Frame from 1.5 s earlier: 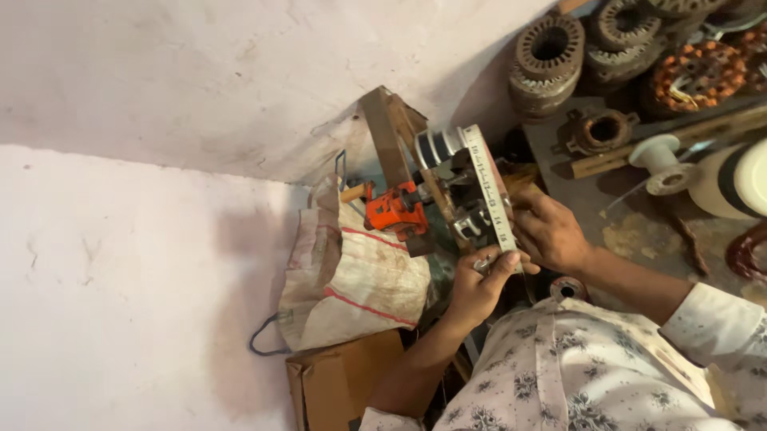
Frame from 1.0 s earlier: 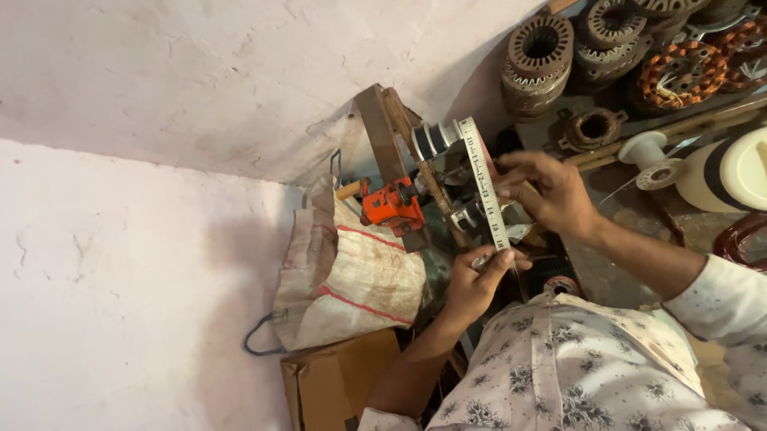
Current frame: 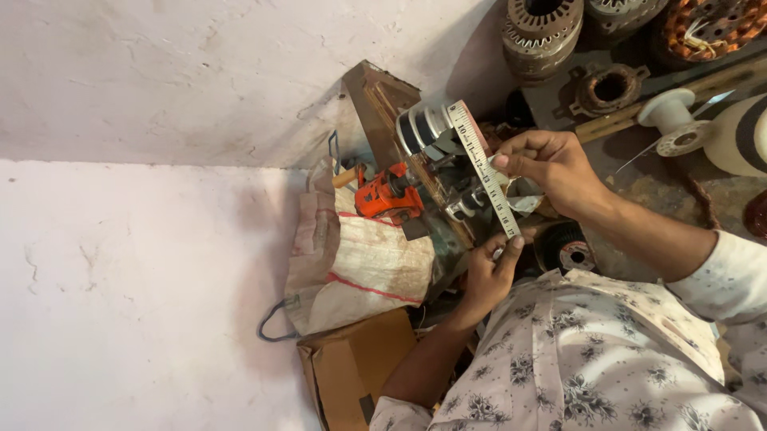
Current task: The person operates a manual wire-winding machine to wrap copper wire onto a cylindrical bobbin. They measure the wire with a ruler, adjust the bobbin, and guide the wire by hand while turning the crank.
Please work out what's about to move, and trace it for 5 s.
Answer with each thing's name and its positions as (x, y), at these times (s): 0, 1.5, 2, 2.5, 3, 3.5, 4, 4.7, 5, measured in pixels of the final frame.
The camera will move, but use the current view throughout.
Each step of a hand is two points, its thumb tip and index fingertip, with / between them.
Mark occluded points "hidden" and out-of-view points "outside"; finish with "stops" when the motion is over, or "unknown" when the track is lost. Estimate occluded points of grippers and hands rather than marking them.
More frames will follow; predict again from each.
white and pink measuring tape: (483, 171) (490, 147) (489, 148) (486, 150) (493, 165) (495, 173) (489, 177) (486, 182) (482, 181)
small steel wrench: (497, 253) (430, 229) (429, 227) (433, 225) (485, 263) (499, 258) (508, 279) (492, 270) (493, 270)
left hand: (521, 242)/(530, 236) (444, 215)/(445, 214) (443, 212)/(446, 212) (438, 210)/(444, 203) (446, 221)/(502, 227) (444, 229)/(507, 230) (538, 277)/(544, 272) (518, 260)/(531, 261) (521, 258)/(533, 261)
right hand: (503, 161)/(498, 154) (455, 213)/(455, 201) (453, 213)/(458, 194) (456, 213)/(459, 188) (510, 181)/(509, 158) (462, 130)/(454, 98) (472, 82)/(456, 84) (513, 216)/(516, 210) (506, 223)/(493, 195)

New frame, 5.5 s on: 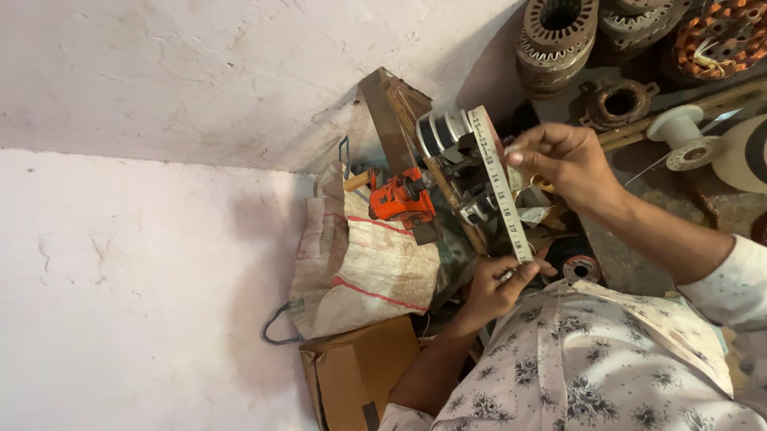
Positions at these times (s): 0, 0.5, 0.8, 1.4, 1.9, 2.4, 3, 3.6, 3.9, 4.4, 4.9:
white and pink measuring tape: (501, 188) (503, 187) (503, 186) (502, 207) (503, 208) (500, 207) (509, 205) (503, 202) (502, 202) (501, 203) (508, 199)
small steel wrench: (506, 275) (512, 278) (520, 277) (508, 310) (504, 318) (505, 314) (509, 311) (508, 308) (507, 307) (511, 304) (520, 296)
left hand: (537, 266)/(548, 270) (538, 271)/(546, 268) (549, 270)/(551, 275) (538, 319)/(552, 317) (540, 328)/(553, 323) (537, 321)/(554, 317) (543, 316)/(556, 312) (539, 312)/(552, 307) (539, 312)/(551, 306) (544, 306)/(558, 301) (554, 294)/(564, 288)
right hand: (514, 161)/(509, 155) (515, 169)/(510, 168) (518, 175)/(515, 170) (542, 211)/(527, 202) (529, 201)/(524, 195) (545, 211)/(539, 199) (498, 115)/(482, 87) (496, 129)/(478, 124) (516, 186)/(508, 184) (521, 224)/(521, 212) (514, 169)/(508, 159)

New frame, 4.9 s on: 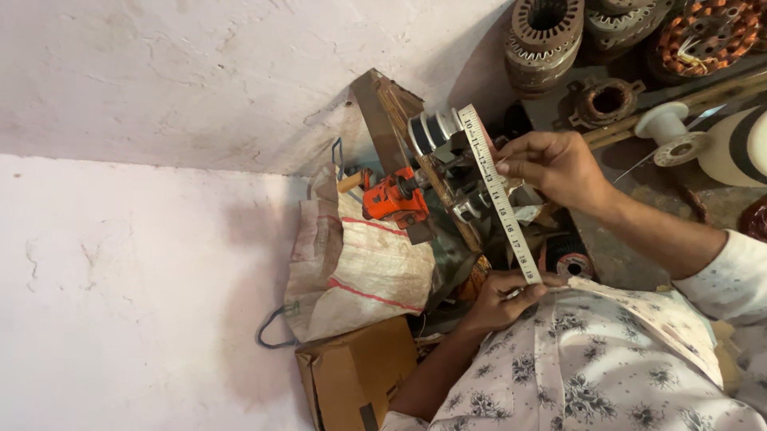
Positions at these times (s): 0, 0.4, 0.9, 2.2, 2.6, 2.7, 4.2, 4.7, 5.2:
white and pink measuring tape: (499, 198) (494, 188) (494, 186) (486, 135) (499, 131) (500, 131) (497, 154) (764, 212) outside
small steel wrench: (512, 293) (506, 279) (507, 278) (460, 281) (451, 276) (451, 276) (455, 238) (605, 304) outside
wooden winding arm with stepped bobbins: (440, 170) (440, 170) (440, 170) (448, 156) (449, 156) (449, 156) (442, 172) (489, 179) (489, 179)
left hand: (545, 290)/(555, 284) (533, 270)/(540, 263) (533, 269)/(539, 260) (455, 214)/(472, 243) (445, 200)/(461, 234) (445, 199)/(461, 234) (459, 245)/(475, 228) (634, 322)/(630, 315) outside
right hand: (504, 168)/(497, 158) (506, 159)/(501, 157) (507, 159)/(502, 160) (462, 206)/(478, 164) (472, 203)/(492, 159) (472, 203)/(492, 159) (480, 222)/(510, 177) (753, 204)/(751, 125) outside

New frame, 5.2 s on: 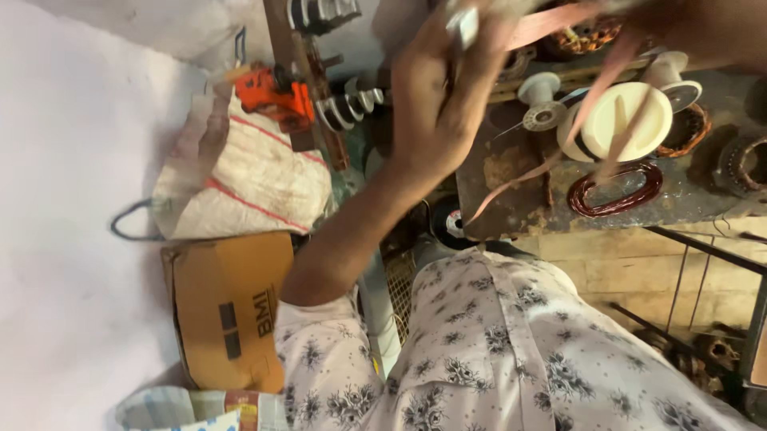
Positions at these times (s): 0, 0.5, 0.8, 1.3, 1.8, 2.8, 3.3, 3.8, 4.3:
white and pink measuring tape: (596, 90) hidden hidden hidden hidden hidden (564, 81) stops
small steel wrench: (461, 30) (479, 150) stops
left hand: (482, 53)/(496, 49) (493, 161)/(494, 158) (444, 255)/(440, 251) (454, 303)/(457, 300) (464, 306)/(468, 304) (397, 342)/(400, 341) (396, 266)/(396, 257) (307, 154)/(309, 148) (333, 148)/(327, 120)
right hand: (572, 114)/(538, 97) (491, 216)/(476, 210) (454, 253)/(453, 248) (491, 248)/(500, 247) (494, 230)/(502, 212) (502, 236)/(503, 239) (454, 249)/(446, 241) (409, 143)/(384, 122) (399, 145)/(384, 127)

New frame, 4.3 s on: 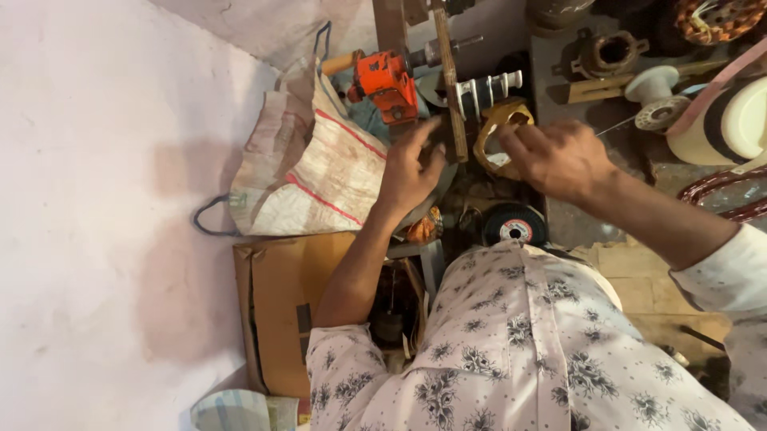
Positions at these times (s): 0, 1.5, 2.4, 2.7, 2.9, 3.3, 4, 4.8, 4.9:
wooden winding arm with stepped bobbins: (455, 57) (455, 57) (455, 57) (463, 30) (478, 36) (470, 29) (472, 36) (483, 57) (480, 51)
orange crank with wooden handle: (343, 63) (343, 63) (349, 71) (351, 73) (353, 76) (362, 90) (365, 126) (344, 46) (352, 44)
copper winding wire: (473, 132) (475, 169) (471, 64) (471, 58) (483, 58) (475, 47) (480, 53) (493, 86) (484, 61)
left hand: (444, 149)/(440, 116) (462, 169)/(466, 167) outside (350, 68)/(356, 56) (350, 68)/(365, 68) (368, 90)/(371, 109) (359, 142)/(358, 105) (327, 48)/(353, 49) (339, 47)/(362, 44)
right hand: (519, 148)/(504, 127) (487, 181)/(476, 181) (501, 156)/(490, 142) (495, 160)/(484, 171) (496, 166)/(490, 191) (491, 182)/(484, 207) (493, 193)/(482, 213) (491, 200)/(479, 214) (492, 202)/(480, 216)

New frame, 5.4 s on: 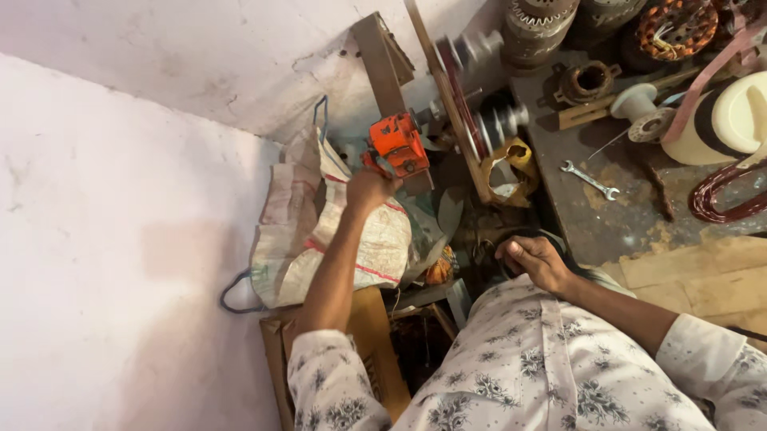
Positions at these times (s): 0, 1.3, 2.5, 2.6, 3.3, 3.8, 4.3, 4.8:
orange crank with wooden handle: (376, 170) (358, 128) (345, 150) (343, 143) (368, 156) (378, 179) (369, 182) (347, 154)
copper winding wire: (461, 102) (464, 108) (471, 119) (464, 105) (465, 103) (455, 96) (458, 90) (457, 97)
left hand: (401, 176)/(389, 177) (359, 123)/(367, 117) (315, 166)/(344, 153) (311, 155)/(340, 147) (385, 144)/(387, 141) (387, 195)/(367, 165) (361, 208)/(359, 164) (323, 165)/(342, 163)
right hand: (508, 239)/(498, 256) (506, 246)/(497, 260) (501, 241)/(491, 256) (500, 239)/(490, 254) (506, 243)/(497, 256) (498, 232)/(485, 247) stops

